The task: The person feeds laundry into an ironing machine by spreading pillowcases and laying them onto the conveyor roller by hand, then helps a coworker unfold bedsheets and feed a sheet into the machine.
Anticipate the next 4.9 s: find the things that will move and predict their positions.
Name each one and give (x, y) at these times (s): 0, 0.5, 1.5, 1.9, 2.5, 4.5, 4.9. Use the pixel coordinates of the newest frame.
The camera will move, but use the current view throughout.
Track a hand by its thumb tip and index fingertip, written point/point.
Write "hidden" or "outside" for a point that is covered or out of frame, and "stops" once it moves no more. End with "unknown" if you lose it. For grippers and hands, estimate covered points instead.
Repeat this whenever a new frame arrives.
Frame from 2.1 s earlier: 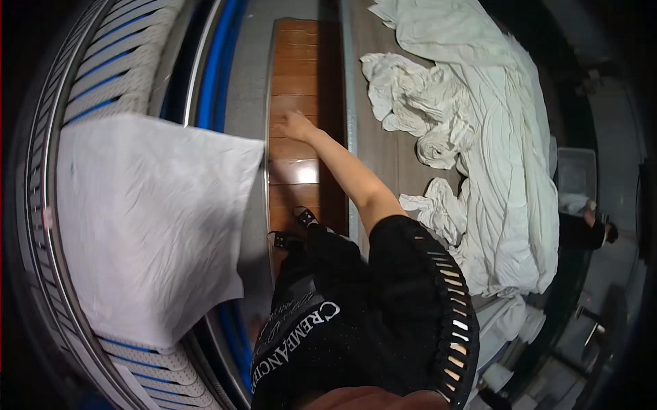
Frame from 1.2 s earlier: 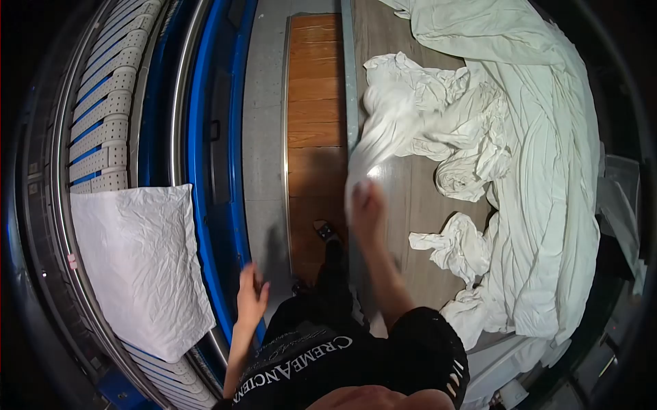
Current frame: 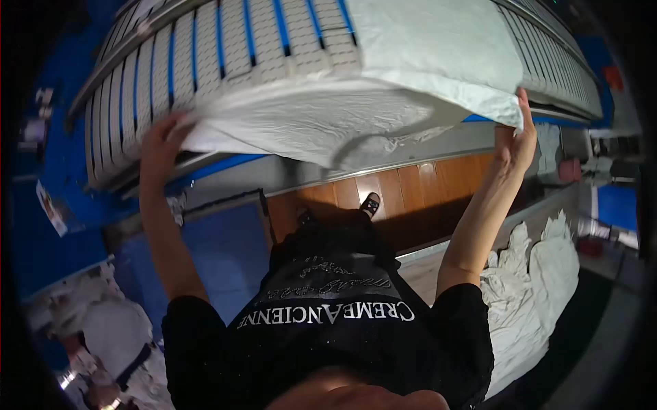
white pillowcase: (334, 118) (101, 258) (75, 230) (59, 115) (110, 83) (135, 75) (135, 75)
white pillowcase: hidden hidden hidden hidden hidden (382, 313) (374, 214)
left hand: (189, 125)/(189, 115) (76, 247)/(79, 218) (84, 250)/(84, 247) (50, 134)/(55, 136) (99, 145)/(104, 146) (289, 76)/(293, 76) (343, 192)/(367, 190)
right hand: (525, 105)/(521, 91) (120, 226)/(121, 202) (197, 135)/(203, 144) (217, 30)/(221, 34) (206, 102)/(210, 104) (381, 263)/(382, 264) (423, 253)/(432, 246)

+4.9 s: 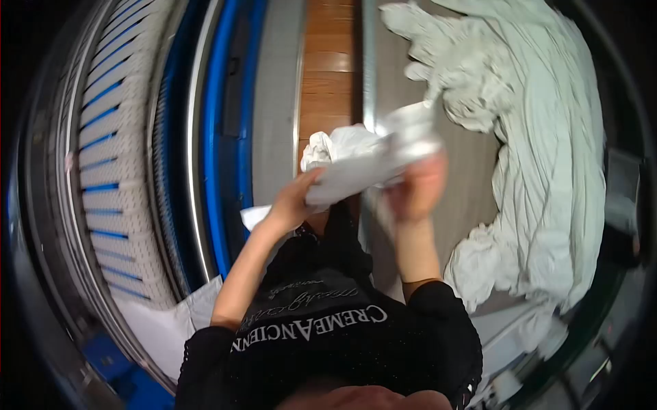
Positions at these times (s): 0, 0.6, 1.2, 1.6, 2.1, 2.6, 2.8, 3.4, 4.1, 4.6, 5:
white pillowcase: (354, 164) (241, 192) (253, 212) (271, 204) (299, 219) (212, 224) (200, 218) (192, 221) (130, 230) stops
white pillowcase: hidden hidden hidden hidden hidden hidden hidden hidden (456, 123) (346, 141) (321, 173)
left hand: (319, 200)/(323, 173) (187, 309)/(183, 306) (249, 265)/(209, 257) (236, 325)/(224, 315) (271, 349)/(267, 348) (181, 352)/(178, 362) (269, 350)/(267, 356) (268, 283)/(270, 277) (205, 278)/(208, 278) (290, 181)/(289, 160) (221, 274)/(218, 261)
right hand: (406, 163)/(403, 137) (252, 84)/(240, 56) (202, 218)/(189, 220) (256, 94)/(259, 83) (343, 66)/(330, 66) (124, 99)/(123, 81) (267, 51)/(264, 39) (299, 92)/(307, 95) (463, 135)/(458, 147) (307, 227)/(295, 226) (378, 98)/(347, 99)

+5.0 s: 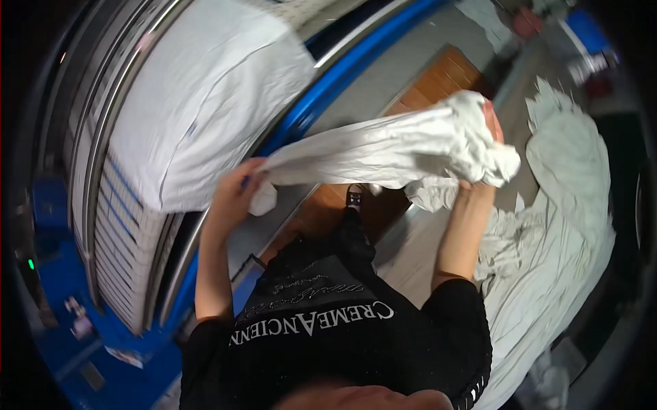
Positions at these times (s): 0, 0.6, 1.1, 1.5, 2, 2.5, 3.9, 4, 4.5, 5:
white pillowcase: (385, 149) (189, 238) (171, 293) (186, 297) (188, 239) (140, 290) (147, 201) stops
white pillowcase: hidden hidden hidden hidden hidden hidden (500, 128) (500, 128) (495, 138) (541, 126)
left hand: (250, 179)/(255, 167) (168, 244)/(162, 238) (161, 305)/(165, 306) (182, 336)/(185, 329) (132, 271)/(142, 269) (146, 327)/(149, 320) (201, 259)/(198, 253) (203, 251)/(200, 244) (224, 144)/(229, 140) (500, 87)/(488, 81)
right hand: (482, 122)/(458, 107) (281, 155)/(243, 126) (184, 186)/(173, 172) (246, 181)/(236, 179) (171, 134)/(166, 113) (183, 175)/(183, 171) (319, 141)/(326, 140) (339, 133)/(346, 133) (495, 157)/(525, 155) (547, 208)/(555, 211)

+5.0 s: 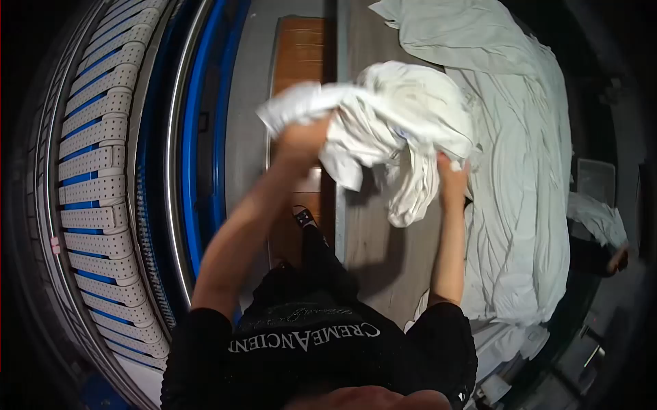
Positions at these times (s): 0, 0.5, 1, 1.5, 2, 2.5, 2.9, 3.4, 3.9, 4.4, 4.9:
white pillowcase: (385, 118) (378, 215) (229, 213) (210, 260) (204, 267) (189, 263) (175, 246) (156, 258) stops
white pillowcase: hidden hidden hidden hidden hidden hidden hidden (438, 147) (330, 211) (255, 283) (282, 388)
left hand: (329, 113)/(317, 111) (450, 84)/(450, 48) (198, 307)/(183, 308) (196, 371)/(195, 366) (157, 384)/(164, 378) (270, 373)/(273, 366) (255, 333)/(259, 324) (265, 319)/(263, 314) (308, 205)/(318, 198) (225, 331)/(219, 316) (233, 389)/(221, 375)
right hand: (440, 156)/(450, 146) (469, 197)/(514, 68) (291, 40)/(279, 36) (246, 30)/(237, 35) (90, 128)/(108, 133) (260, 161)/(256, 158) (252, 128)/(260, 131) (408, 159)/(440, 148) (341, 274)/(335, 243) (288, 230)/(270, 221) (311, 384)/(267, 384)

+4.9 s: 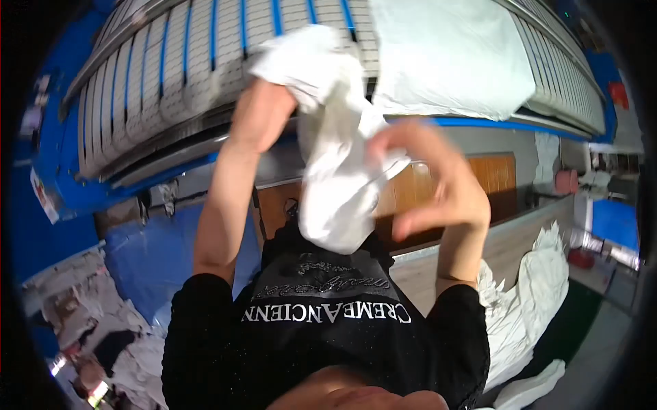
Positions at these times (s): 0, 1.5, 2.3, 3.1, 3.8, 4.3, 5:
white pillowcase: (334, 138) (201, 130) (211, 88) (166, 42) stops
white pillowcase: hidden hidden hidden (512, 287) (522, 234) (462, 132) (436, 155)
left hand: (273, 58)/(302, 47) (80, 105)/(82, 108) (171, 179)/(176, 179) (279, 77)/(279, 79) (500, 201)/(506, 197) (428, 71)/(437, 57) (516, 115)/(534, 90)
right hand: (393, 186)/(397, 117) outside/(391, 3) (351, 148)/(349, 155) (471, 289)/(464, 308) (564, 270)/(557, 268) (557, 181)/(562, 184) (462, 139)/(458, 98)

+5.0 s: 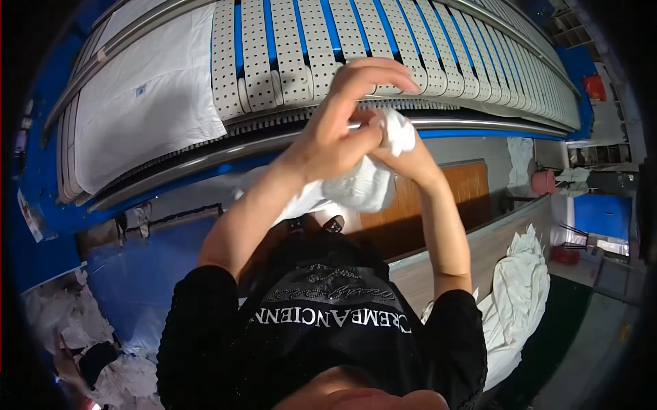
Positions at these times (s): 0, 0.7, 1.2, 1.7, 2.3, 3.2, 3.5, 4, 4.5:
white pillowcase: (364, 169) (357, 164) (364, 98) (374, 71) (357, 88) (440, 87) stops
white pillowcase: hidden hidden hidden hidden (477, 253) (487, 229) (465, 199) (344, 170) (270, 181)
left hand: (389, 122)/(408, 94) (216, 146)/(224, 138) (281, 8)/(272, 30) (293, 150)/(291, 147) (269, 164)/(266, 163) (446, 218)/(442, 218) (445, 208)/(448, 200) (311, 172)/(303, 151) (266, 196)/(274, 177)
right hand: (361, 153)/(362, 116) (491, 174)/(491, 168) (497, 60)/(492, 66) (449, 145)/(448, 142) (439, 156)/(438, 165) (447, 230)/(455, 230) (462, 220)/(478, 211) (393, 167)/(403, 159) (261, 173)/(263, 163)

